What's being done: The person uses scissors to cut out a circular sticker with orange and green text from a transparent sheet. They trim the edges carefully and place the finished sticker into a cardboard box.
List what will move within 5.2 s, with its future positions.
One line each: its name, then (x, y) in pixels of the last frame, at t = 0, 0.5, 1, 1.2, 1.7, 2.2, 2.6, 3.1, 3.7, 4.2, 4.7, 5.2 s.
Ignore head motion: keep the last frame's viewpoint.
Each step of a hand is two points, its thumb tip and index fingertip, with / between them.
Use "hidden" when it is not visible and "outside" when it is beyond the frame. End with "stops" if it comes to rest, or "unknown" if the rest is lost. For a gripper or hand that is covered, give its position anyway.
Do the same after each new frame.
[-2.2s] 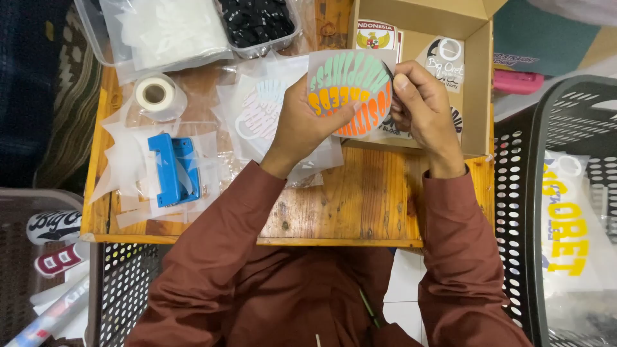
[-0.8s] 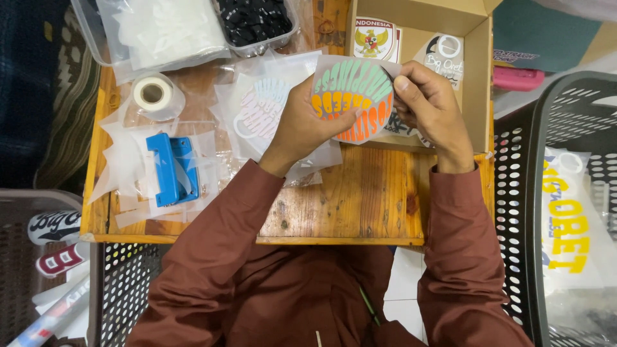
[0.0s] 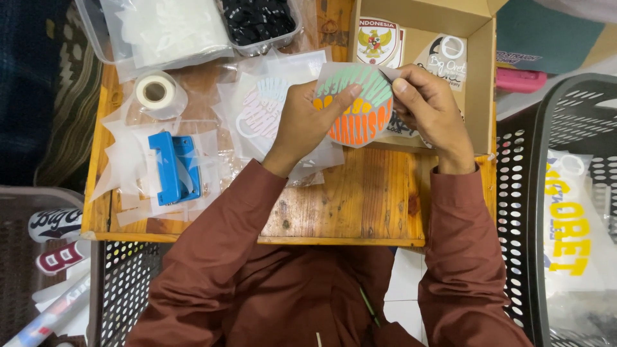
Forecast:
round sticker with orange and green text: (353, 103) (352, 104) (352, 108) (352, 108) (353, 113) (354, 116) (355, 117) (354, 120) (355, 122) (348, 116) (323, 78) (331, 75)
small thread snip scissors: (390, 84) (389, 84) (388, 85) (388, 85) (388, 89) (386, 88) (386, 89) (385, 91) (386, 93) (389, 88) (352, 114) (195, 186)
left hand: (357, 89)/(347, 112) (356, 90)/(351, 108) (359, 93)/(356, 107) (360, 93)/(356, 107) (361, 99)/(361, 108) (363, 103)/(363, 108) (363, 104)/(357, 115) (367, 107)/(362, 116) (367, 111)/(362, 117) (356, 105)/(355, 111) (318, 62)/(322, 69) (311, 65)/(305, 70)
right hand: (397, 84)/(386, 92) (397, 82)/(381, 88) (396, 84)/(379, 86) (395, 85)/(378, 85) (391, 86)/(386, 68) (393, 90)/(380, 89) (392, 92)/(380, 90) (393, 90)/(379, 91) (392, 91)/(379, 93) (396, 90)/(382, 91) (357, 114)/(339, 98) (193, 189)/(196, 188)

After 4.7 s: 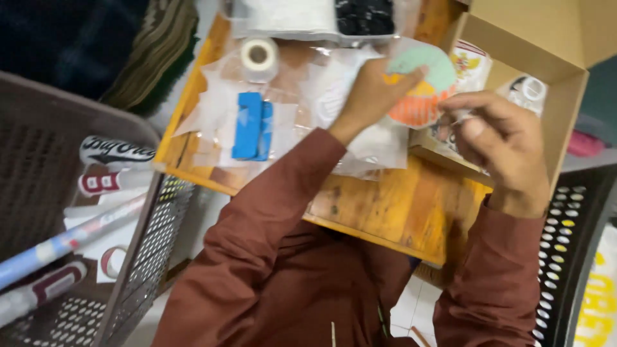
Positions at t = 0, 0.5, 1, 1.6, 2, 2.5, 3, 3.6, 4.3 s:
round sticker with orange and green text: (420, 85) (425, 85) (430, 84) (425, 95) (436, 115) (451, 95) (446, 86) (444, 90) (444, 91)
small thread snip scissors: (457, 122) (280, 147) (298, 122) (533, 34) (495, 90) (513, 96) (491, 96) stops
left hand: (424, 69)/(421, 76) (412, 71)/(400, 74) (389, 70)/(383, 78) (437, 85)/(402, 97) (449, 107)/(421, 116) (455, 100)/(455, 89) (448, 89)/(445, 86) (447, 91)/(446, 87) (447, 92)/(444, 91)
right hand: (465, 123)/(446, 105) (280, 149)/(277, 150) (297, 148)/(264, 95) (504, 39)/(503, 51) (485, 94)/(470, 95) (489, 86)/(491, 96) (506, 89)/(476, 83) (499, 91)/(470, 82) (497, 91)/(466, 106)

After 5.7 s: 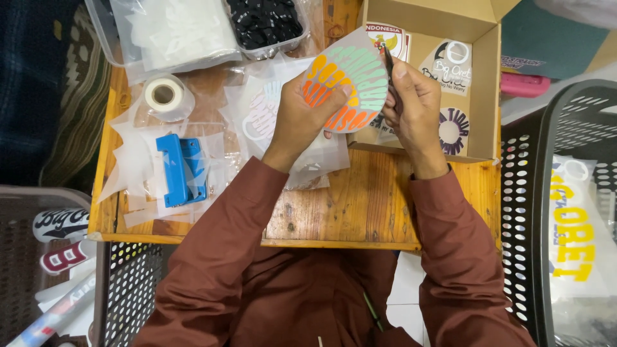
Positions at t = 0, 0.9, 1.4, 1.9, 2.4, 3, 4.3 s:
left hand: (349, 89)/(347, 86) (335, 73)/(329, 87) (335, 73)/(332, 82) (336, 73)/(326, 91) (336, 73)/(322, 95) (336, 72)/(331, 86) (334, 72)/(333, 76)
right hand: (398, 68)/(374, 81) (413, 59)/(385, 56) (391, 71)/(372, 80) (391, 71)/(369, 77) (390, 72)/(370, 75) stops

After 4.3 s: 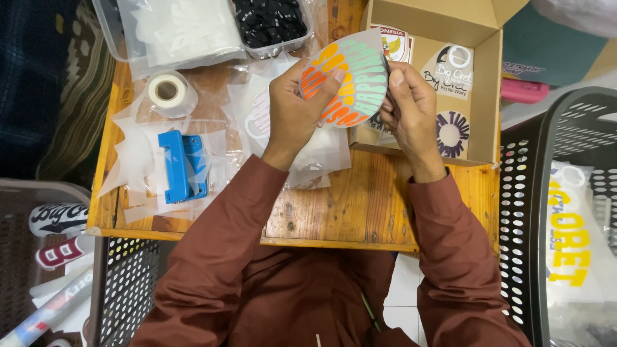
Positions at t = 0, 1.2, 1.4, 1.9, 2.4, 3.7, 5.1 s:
round sticker with orange and green text: (343, 82) (345, 85) (347, 88) (348, 90) (348, 91) (349, 97) (353, 107)
left hand: (339, 72)/(337, 76) (342, 76)/(338, 82) (344, 78)/(342, 82) (345, 80)/(339, 90) (346, 81)/(339, 92) (350, 87)/(346, 92) (357, 98)/(340, 109)
right hand: (395, 75)/(374, 72) (393, 76)/(376, 72) (394, 76)/(378, 77) (395, 76)/(380, 79) (397, 77)/(380, 80) (399, 81)/(381, 87) (398, 84)/(390, 101)

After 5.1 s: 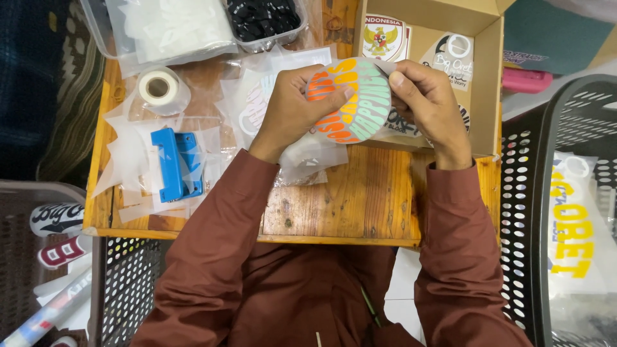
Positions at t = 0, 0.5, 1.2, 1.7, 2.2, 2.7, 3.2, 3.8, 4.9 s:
round sticker with orange and green text: (348, 100) (349, 103) (350, 109) (350, 114) (351, 116) (352, 118) (352, 121) (352, 123) (329, 66)
small thread snip scissors: (388, 77) (388, 78) (388, 82) (387, 85) (386, 86) (385, 88) (384, 92) (384, 92) (299, 115)
left hand: (352, 91)/(335, 102) (353, 95)/(344, 100) (354, 101)/(354, 100) (356, 106)/(353, 108) (356, 107)/(343, 115) (357, 108)/(331, 118) (357, 112)/(341, 120) (358, 115)/(348, 120) (317, 73)/(313, 78)
right hand: (394, 75)/(386, 93) (393, 78)/(375, 83) (392, 81)/(378, 90) (390, 85)/(376, 91) (390, 87)/(376, 90) (388, 90)/(376, 93) (388, 94)/(376, 97) (388, 93)/(377, 102) (299, 121)/(280, 97)

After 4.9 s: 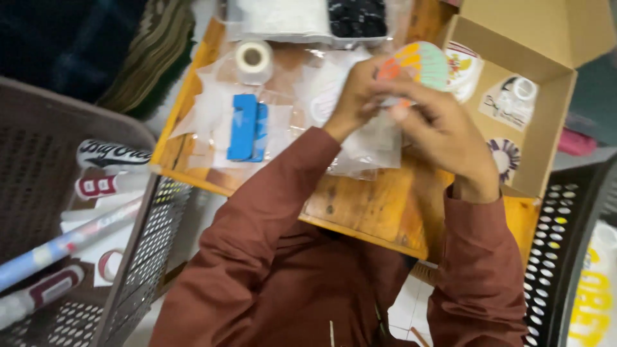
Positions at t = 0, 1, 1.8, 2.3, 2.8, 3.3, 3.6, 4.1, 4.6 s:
round sticker with orange and green text: (415, 73) (414, 75) (437, 98) (455, 64) (453, 105) (423, 87) (426, 97) (427, 101) (426, 102)
small thread snip scissors: (390, 106) (292, 116) (503, 85) (500, 90) (513, 88) (481, 84) (473, 86) (467, 88) (467, 87)
left hand: (403, 77)/(395, 81) (415, 65)/(414, 60) (429, 94)/(427, 90) (415, 72)/(417, 59) (425, 91)/(430, 86) (424, 76)/(413, 88) (431, 83)/(432, 79) (431, 86)/(426, 92) (430, 88)/(415, 99)
right hand: (394, 111)/(374, 87) (299, 125)/(279, 102) (470, 83)/(471, 87) (481, 86)/(484, 90) (486, 83)/(480, 82) (477, 81)/(457, 86) (483, 90)/(451, 79) (477, 89)/(451, 78) (475, 91)/(452, 80)

